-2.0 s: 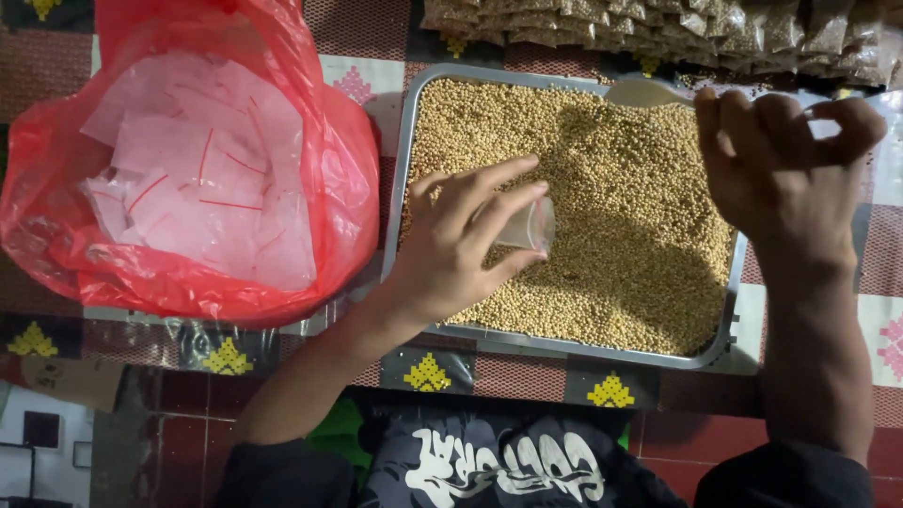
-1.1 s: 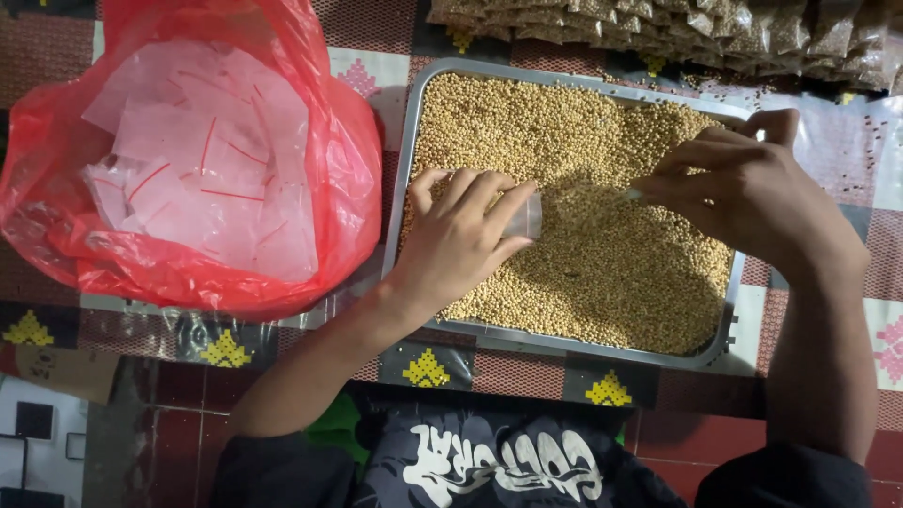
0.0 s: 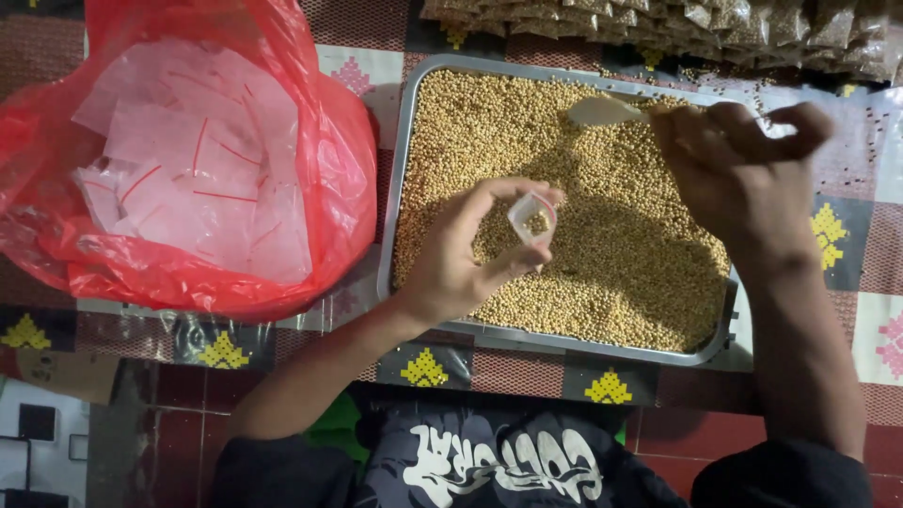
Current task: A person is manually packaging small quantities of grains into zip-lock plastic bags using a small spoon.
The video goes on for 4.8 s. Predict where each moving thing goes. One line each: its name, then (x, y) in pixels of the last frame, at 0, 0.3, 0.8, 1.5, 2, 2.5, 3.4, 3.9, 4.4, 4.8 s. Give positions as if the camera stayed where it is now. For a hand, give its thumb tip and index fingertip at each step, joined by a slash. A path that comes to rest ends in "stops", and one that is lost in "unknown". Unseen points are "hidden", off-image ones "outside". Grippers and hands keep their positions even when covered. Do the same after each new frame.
small white plastic spoon: (650, 116) (600, 174) (608, 189) (602, 226) (592, 214) (626, 206) (626, 214) (644, 197) (582, 218) (582, 218)
small clear zip-lock bag: (531, 220) (506, 194) (516, 211) (527, 229) (520, 198) (528, 229) (527, 227) (523, 206) (540, 266) (550, 261)
left hand: (556, 258)/(554, 197) (504, 225)/(519, 170) (524, 239)/(517, 180) (553, 263)/(559, 226) (536, 237)/(538, 175) (539, 256)/(532, 203) (552, 252)/(546, 200) (536, 238)/(551, 183) (553, 296)/(581, 250) (555, 289)/(585, 244)
right hand: (671, 127)/(670, 131) (624, 182)/(606, 169) (636, 204)/(616, 190) (633, 252)/(619, 233) (624, 211)/(595, 212) (668, 219)/(645, 206) (666, 235)/(640, 222) (670, 209)/(663, 200) (585, 283)/(573, 268) (588, 284)/(583, 272)

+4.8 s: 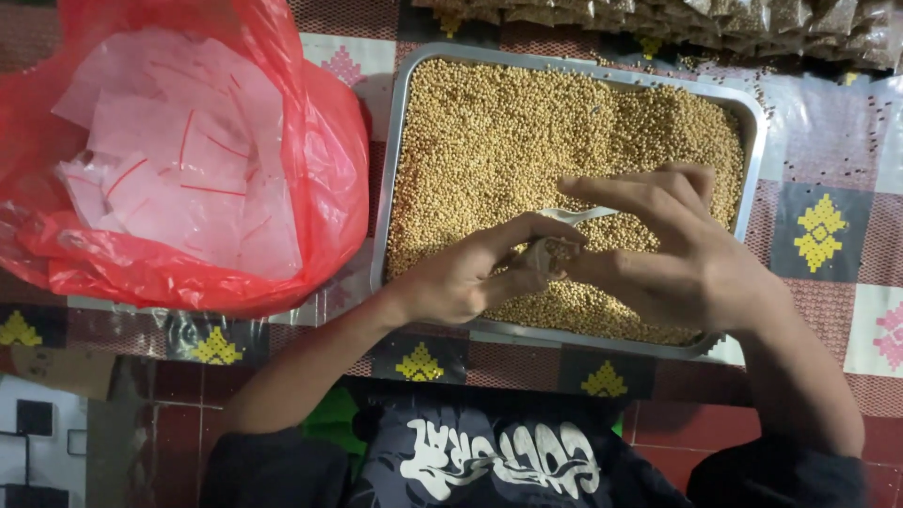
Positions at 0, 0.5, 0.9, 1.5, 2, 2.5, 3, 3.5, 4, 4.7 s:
small clear zip-lock bag: (543, 260) (545, 230) (554, 224) (544, 257) (548, 256) (546, 270) (541, 246) (541, 242) (533, 239) (478, 15)
left hand: (548, 288)/(579, 241) (537, 241)/(529, 221) (536, 234)/(514, 232) (547, 249)/(533, 243) (555, 274)/(533, 247) (543, 277)/(536, 257) (533, 283)/(533, 262) (538, 259)/(515, 250) (530, 245)/(512, 245) (532, 256)/(523, 205)
right hand: (582, 282)/(576, 271) (575, 239)/(570, 234) (581, 233)/(598, 201) (548, 269)/(550, 253) (553, 268)/(558, 255) (560, 274)/(562, 265) (567, 281)/(577, 262) (567, 263)/(576, 236) (546, 254)/(542, 227) (508, 2)/(487, 8)

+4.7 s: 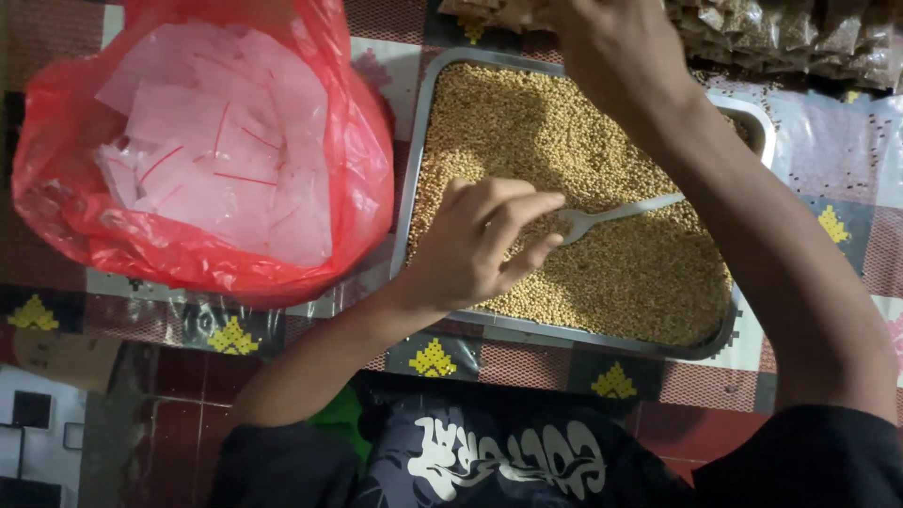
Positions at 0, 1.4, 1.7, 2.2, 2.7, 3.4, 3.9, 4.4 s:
small clear zip-lock bag: (511, 14) (489, 45) stops
small clear zip-lock bag: hidden hidden hidden hidden hidden (552, 227) (545, 191) (545, 197)
metal tray of grains: (580, 203) (578, 204) (579, 206) (576, 221) stops
left hand: (558, 246)/(552, 195) (554, 226)/(557, 199) (559, 252)/(564, 222) (520, 272)/(531, 249) (280, 168)/(234, 142) (514, 214)/(541, 189) (550, 169)/(559, 130) (579, 231)/(554, 148)
right hand: (540, 3)/(519, 8) (589, 68)/(544, 58) (593, 69)/(547, 63) (611, 91)/(551, 78) (647, 192)/(593, 180) (621, 221)/(624, 196) (583, 198)/(582, 193) (569, 198)/(578, 202)

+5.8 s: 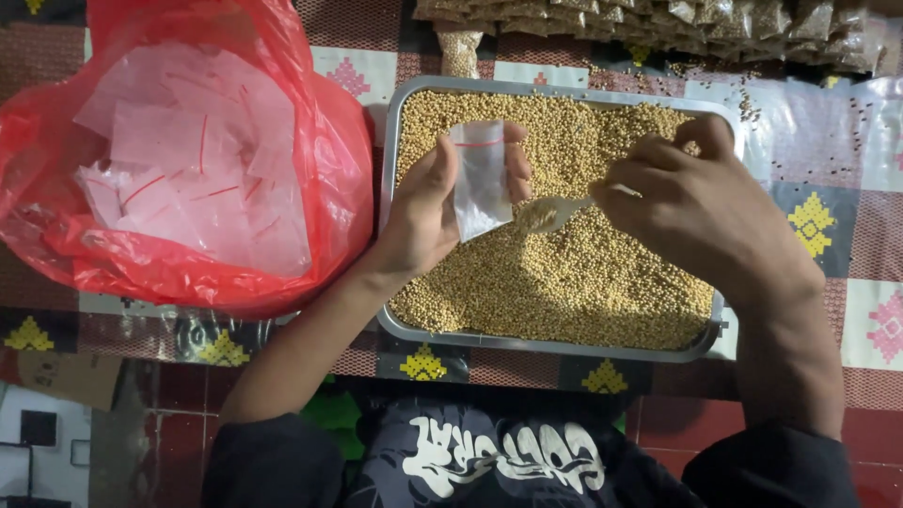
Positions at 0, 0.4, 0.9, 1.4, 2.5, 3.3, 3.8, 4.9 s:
small white plastic spoon: (588, 202) (550, 222) (607, 191) (596, 200) (569, 159) (617, 172) (585, 207) (599, 195)
small clear zip-lock bag: (481, 179) (472, 173) (513, 190) (521, 219) (509, 189) (519, 203) (532, 212) (515, 189)
left hand: (444, 140)/(524, 141) (470, 152)/(514, 148) (533, 226)/(525, 160) (548, 245)/(530, 197) (510, 208)/(529, 165) (528, 214)/(525, 165) (548, 244)/(541, 188) (528, 216)/(530, 181)
right hand: (612, 210)/(599, 207) (568, 227)/(550, 215) (638, 204)/(617, 192) (621, 216)/(605, 198) (581, 160)/(568, 157) (652, 182)/(631, 164) (611, 219)/(604, 223) (622, 194)/(604, 195)

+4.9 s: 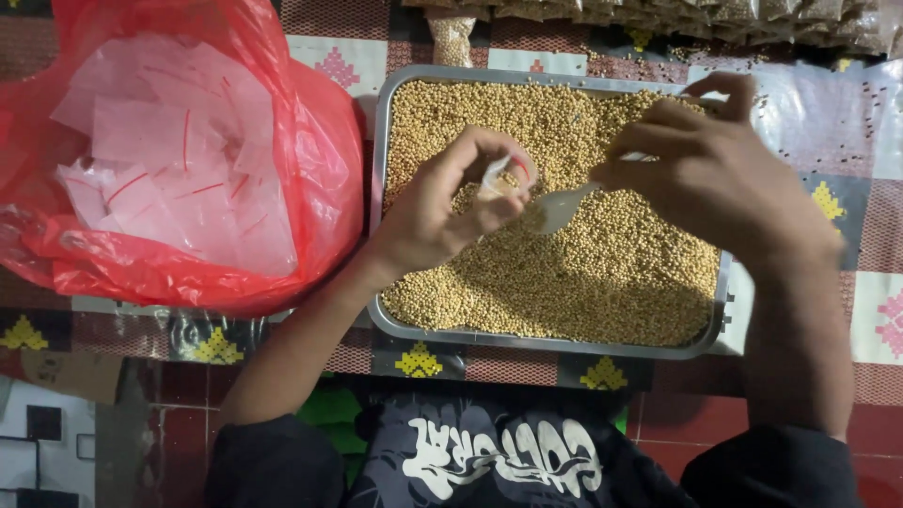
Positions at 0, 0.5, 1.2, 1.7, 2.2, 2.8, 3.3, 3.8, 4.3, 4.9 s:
small white plastic spoon: (593, 188) (615, 196) (580, 201) (551, 220) (627, 145) (608, 163) (593, 234) (566, 222) stops
small clear zip-lock bag: (504, 183) (525, 218) (494, 168) (510, 167) (524, 206) (524, 206) (523, 198) (535, 193) (523, 202) (534, 212)
left hand: (517, 212)/(520, 175) (543, 239)/(534, 203) (489, 182)/(502, 118) (506, 174)/(507, 125) (515, 182)/(525, 133) (520, 186)/(526, 135) (514, 193)/(524, 128) (526, 205)/(532, 147) (517, 208)/(522, 145) (524, 236)/(535, 179)
right hand: (618, 186)/(599, 187) (646, 198)/(634, 198) (606, 204)/(588, 200) (576, 216)/(553, 214) (660, 148)/(658, 137) (645, 167)/(639, 166) (626, 244)/(617, 233) (568, 206)/(571, 204) (552, 218)/(555, 184) (544, 230)/(558, 220)

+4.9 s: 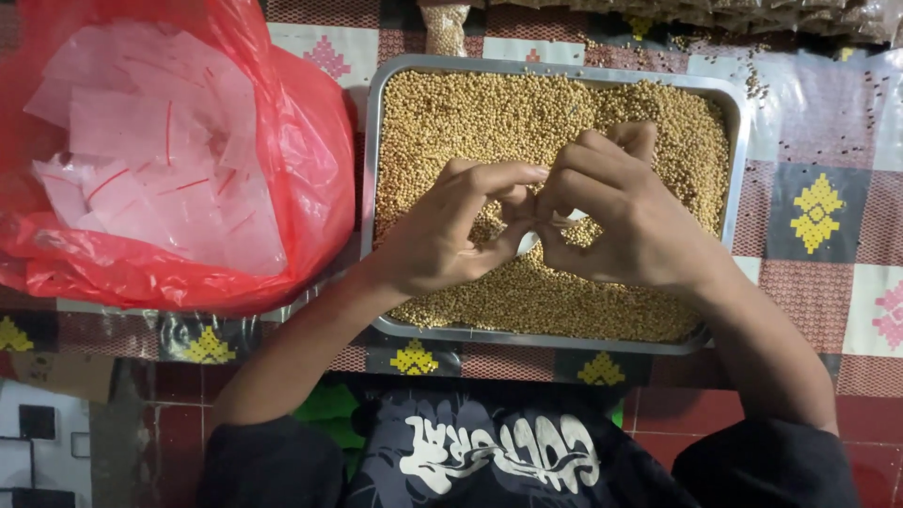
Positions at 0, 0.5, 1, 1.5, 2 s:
small clear zip-lock bag: (532, 209) (538, 211) (512, 206) (501, 51) (484, 36)
left hand: (521, 233)/(533, 176) (514, 212)/(503, 169) (492, 185)/(484, 119) (456, 160)/(438, 110) (452, 164)/(444, 117)
right hand: (542, 227)/(557, 217) (576, 224)/(593, 214) (524, 228)/(524, 171) (480, 84)/(488, 31) (472, 41)/outside

